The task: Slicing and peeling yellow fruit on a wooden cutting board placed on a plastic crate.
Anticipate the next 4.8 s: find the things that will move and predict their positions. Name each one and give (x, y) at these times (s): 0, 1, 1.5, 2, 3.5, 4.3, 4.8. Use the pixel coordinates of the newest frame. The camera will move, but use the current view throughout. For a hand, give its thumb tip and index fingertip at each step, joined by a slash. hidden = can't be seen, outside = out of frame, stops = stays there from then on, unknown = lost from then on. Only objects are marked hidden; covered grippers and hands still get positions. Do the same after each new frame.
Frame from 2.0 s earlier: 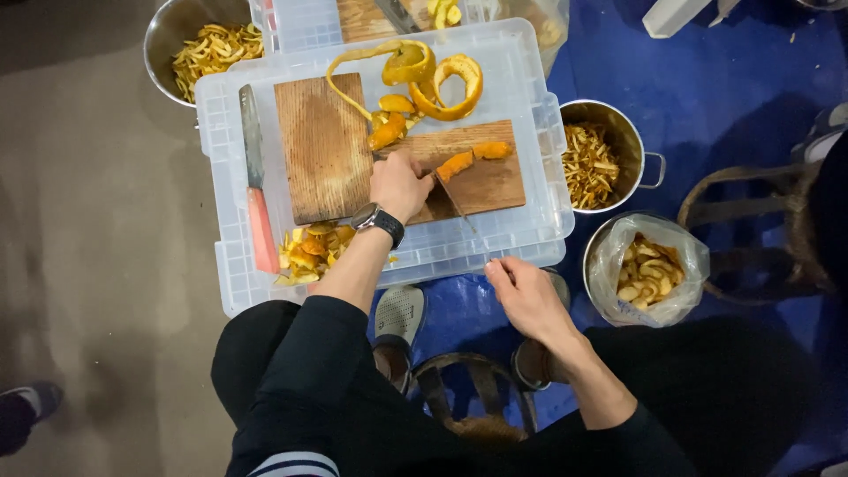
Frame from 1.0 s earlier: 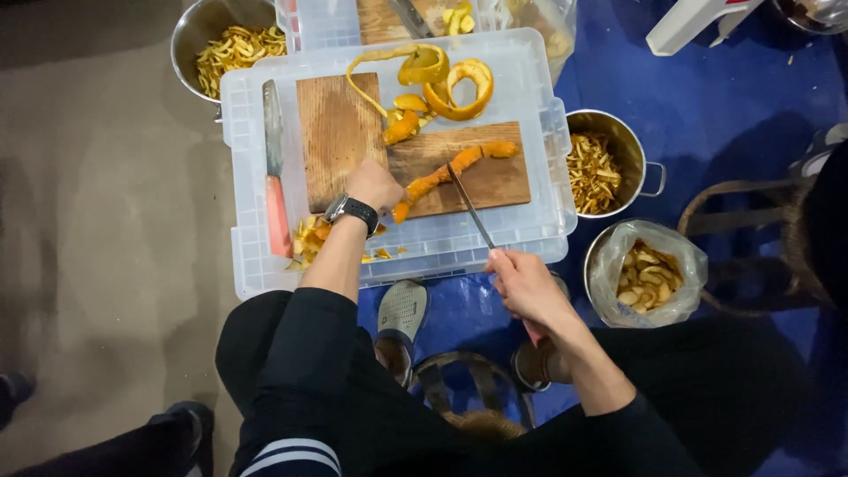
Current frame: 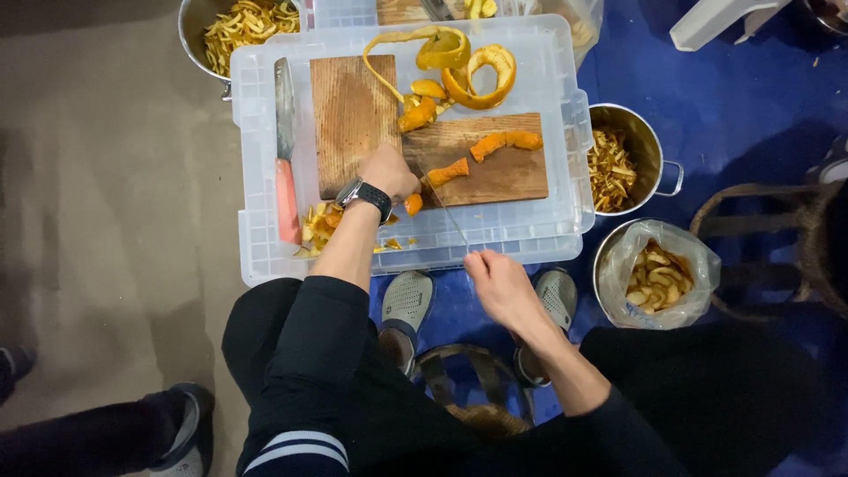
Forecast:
long knife with pink handle: (466, 245) (560, 241) (565, 241) (511, 251) (499, 248) (496, 244) (488, 237)
orange peel strip: (427, 187) (447, 173) (449, 167) (451, 182) (456, 179) stops
left hand: (399, 177)/(401, 190) (441, 190)/(438, 170) (444, 189)/(437, 168) (462, 182)/(438, 183) (447, 179)/(442, 185) (443, 181)/(436, 180) (436, 167)/(436, 166)
right hand: (467, 254)/(469, 273) (567, 255)/(554, 274) (570, 256)/(559, 274) (520, 262)/(506, 280) (506, 252)/(502, 284) (502, 257)/(499, 285) (491, 245)/(490, 271)

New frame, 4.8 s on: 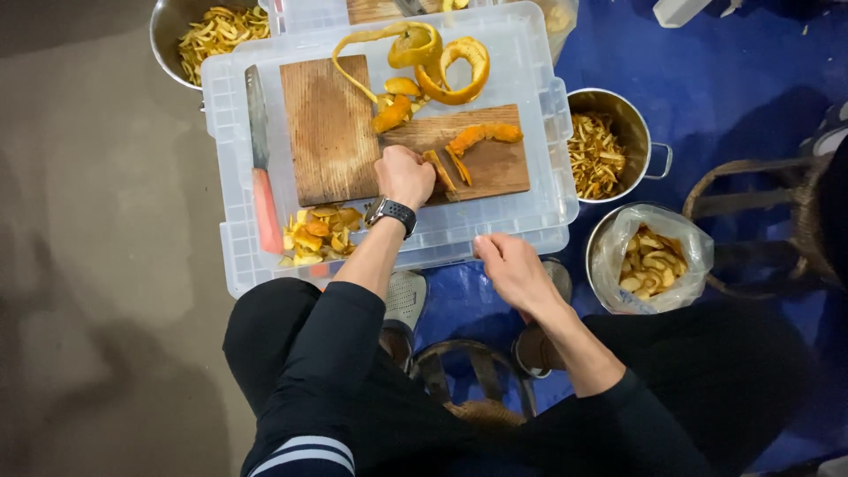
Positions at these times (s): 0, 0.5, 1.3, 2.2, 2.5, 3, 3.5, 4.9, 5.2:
long knife with pink handle: (476, 232) (462, 207) (509, 238) (692, 214) (682, 220) (668, 220) (585, 237) (500, 233) (500, 232)
orange peel strip: (445, 168) (445, 166) (447, 161) (629, 104) hidden hidden hidden hidden hidden
short curved orange peel piece: (484, 134) (484, 134) (484, 134) (484, 134) (484, 134) (491, 134) (474, 168) (450, 165) (449, 164)
left hand: (423, 164)/(424, 163) (421, 166)/(426, 169) (427, 162)/(427, 168) (631, 116)/(613, 123) (520, 131)/(533, 107) (466, 150)/(470, 125) (453, 145)/(458, 147) (455, 165)/(448, 151) (450, 159)/(437, 160)
right hand: (478, 240)/(480, 266) (467, 219)/(464, 246) (516, 252)/(510, 278) (701, 224)/(667, 243) (683, 233)/(659, 250) (669, 234)/(646, 251) (588, 240)/(574, 256) (505, 242)/(496, 262) (503, 242)/(493, 265)

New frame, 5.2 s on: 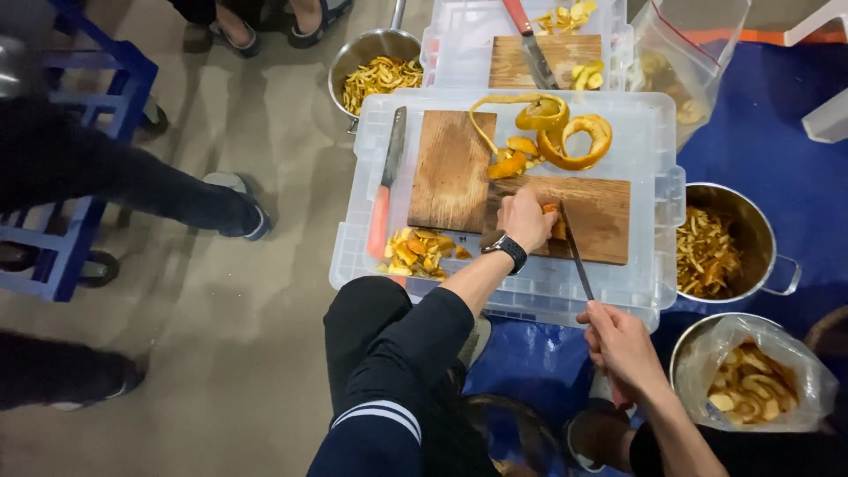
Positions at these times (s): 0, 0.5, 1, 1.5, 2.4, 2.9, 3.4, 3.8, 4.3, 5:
long knife with pink handle: (590, 294) (585, 289) (582, 294) (573, 295) (573, 295) (571, 290) (567, 288) (564, 270) (593, 283) (579, 291)
left hand: (551, 215)/(537, 213) (539, 209)/(531, 210) (537, 216)/(533, 217) (535, 216)/(534, 217) (532, 215)/(527, 209) (534, 212)/(531, 209) (532, 211)/(533, 213) (531, 211)/(534, 212) (536, 212)/(531, 212) (546, 211)/(532, 208)
right hand: (592, 305)/(576, 326) (590, 297)/(575, 318) (587, 300)/(573, 326) (569, 301)/(567, 336) (575, 302)/(568, 333) (576, 297)/(563, 318) (576, 295)/(567, 329) (562, 279)/(555, 301) (593, 295)/(582, 317) (592, 292)/(575, 314)

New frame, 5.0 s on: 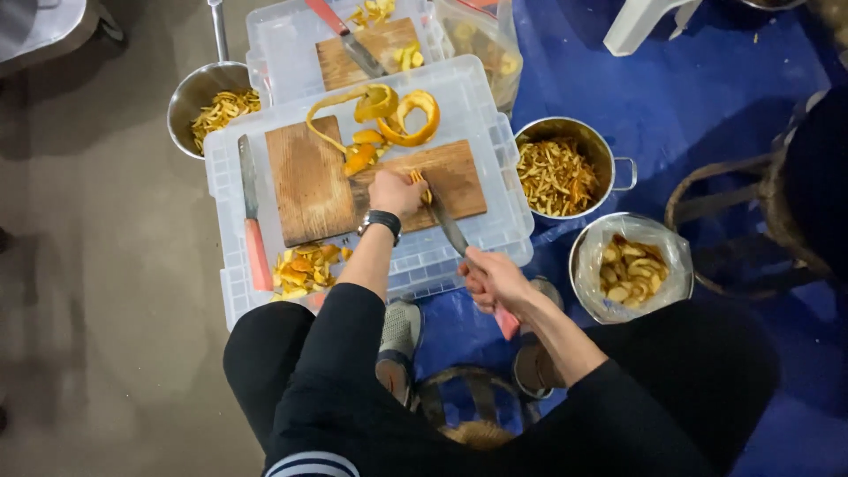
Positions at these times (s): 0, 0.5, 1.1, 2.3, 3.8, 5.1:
long knife with pink handle: (461, 248) (576, 214) (573, 207) (525, 217) (480, 173) (460, 131)
short curved orange peel piece: (420, 186) (543, 117) hidden hidden hidden hidden
coiled spiral of orange peel: (411, 119) (411, 119) (415, 115) (405, 114) (386, 221) (392, 181)
left hand: (425, 187)/(414, 189) (550, 128)/(539, 126) (460, 138)/(436, 118) (403, 99)/(409, 89) (385, 194)/(390, 184) (409, 200)/(420, 174)
right hand: (470, 245)/(464, 270) (591, 214)/(562, 234) (584, 215)/(561, 230) (530, 232)/(518, 250) (480, 191)/(488, 222) (447, 175)/(460, 173)

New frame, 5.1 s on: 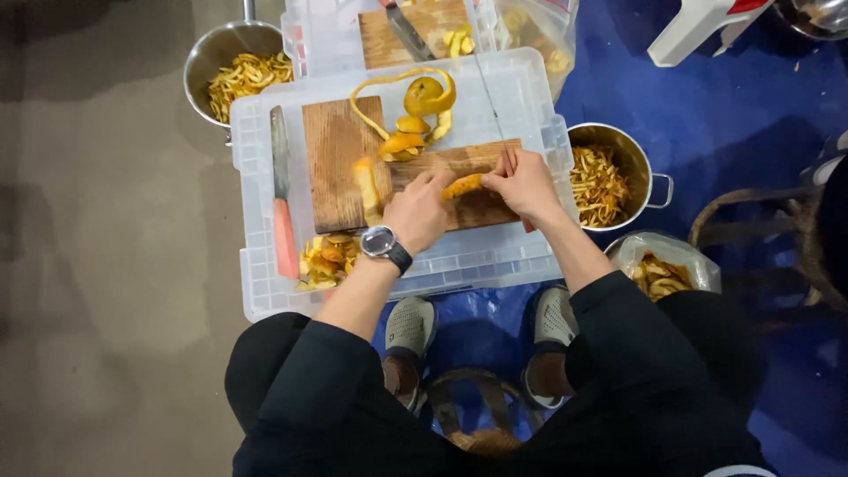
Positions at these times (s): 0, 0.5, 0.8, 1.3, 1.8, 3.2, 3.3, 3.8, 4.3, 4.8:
long knife with pink handle: (501, 136) (524, 149) (493, 249) (494, 256) (498, 246) (499, 254) (497, 255) (477, 265) (489, 257) (493, 175)
coiled spiral of orange peel: (431, 189) (422, 186) (429, 186) (430, 185) (402, 204) (402, 173) (401, 174) (412, 187) (426, 208) (449, 207)
left hand: (441, 206)/(454, 180) (449, 208)/(465, 176) (457, 214)/(464, 179) (460, 215)/(468, 179) (434, 210)/(425, 195) (448, 188)/(441, 180) (449, 190)/(434, 181) (426, 204)/(416, 212) (424, 202)/(427, 206) (453, 198)/(454, 202)
right hand: (481, 182)/(495, 181) (503, 159)/(526, 188) (492, 251)/(491, 282) (496, 260)/(498, 298) (499, 254)/(492, 284) (505, 263)/(493, 288) (501, 263)/(492, 289) (479, 273)/(484, 300) (493, 266)/(482, 291) (472, 200)/(479, 211)

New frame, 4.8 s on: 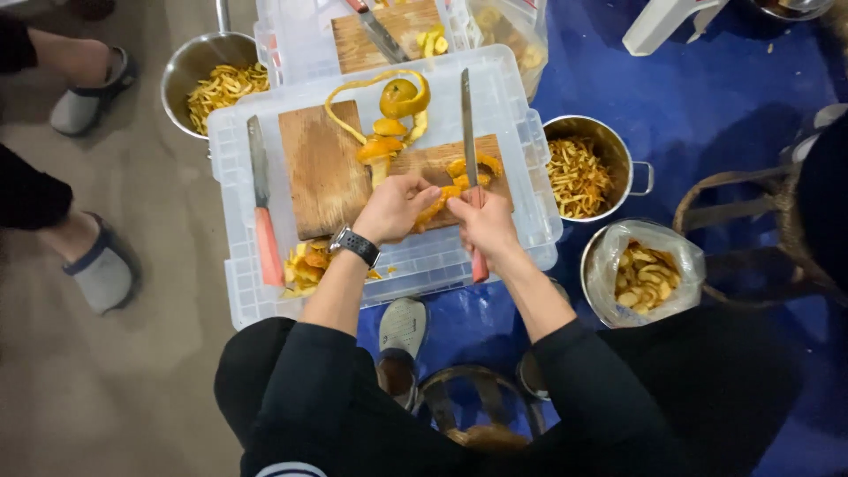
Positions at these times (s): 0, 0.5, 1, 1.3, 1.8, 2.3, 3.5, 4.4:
long knife with pink handle: (472, 172) (460, 218) (445, 265) (454, 241) (468, 164) (437, 249) (469, 154) (437, 250)
coiled spiral of orange peel: (431, 205) (419, 199) (403, 193) (409, 199) (427, 202) (415, 199) (422, 201) (403, 212)
left hand: (434, 196)/(436, 201) (412, 199)/(391, 200) (409, 202)/(400, 205) (413, 194)/(411, 207) (406, 203)/(397, 219) (400, 202)/(386, 202) (396, 202)/(394, 214) (390, 200)/(393, 207)
right hand: (452, 198)/(459, 209) (456, 224)/(462, 256) (448, 268)/(444, 295) (458, 250)/(449, 278) (444, 195)/(453, 200) (436, 252)/(435, 278) (446, 182)/(454, 190) (441, 258)/(440, 292)

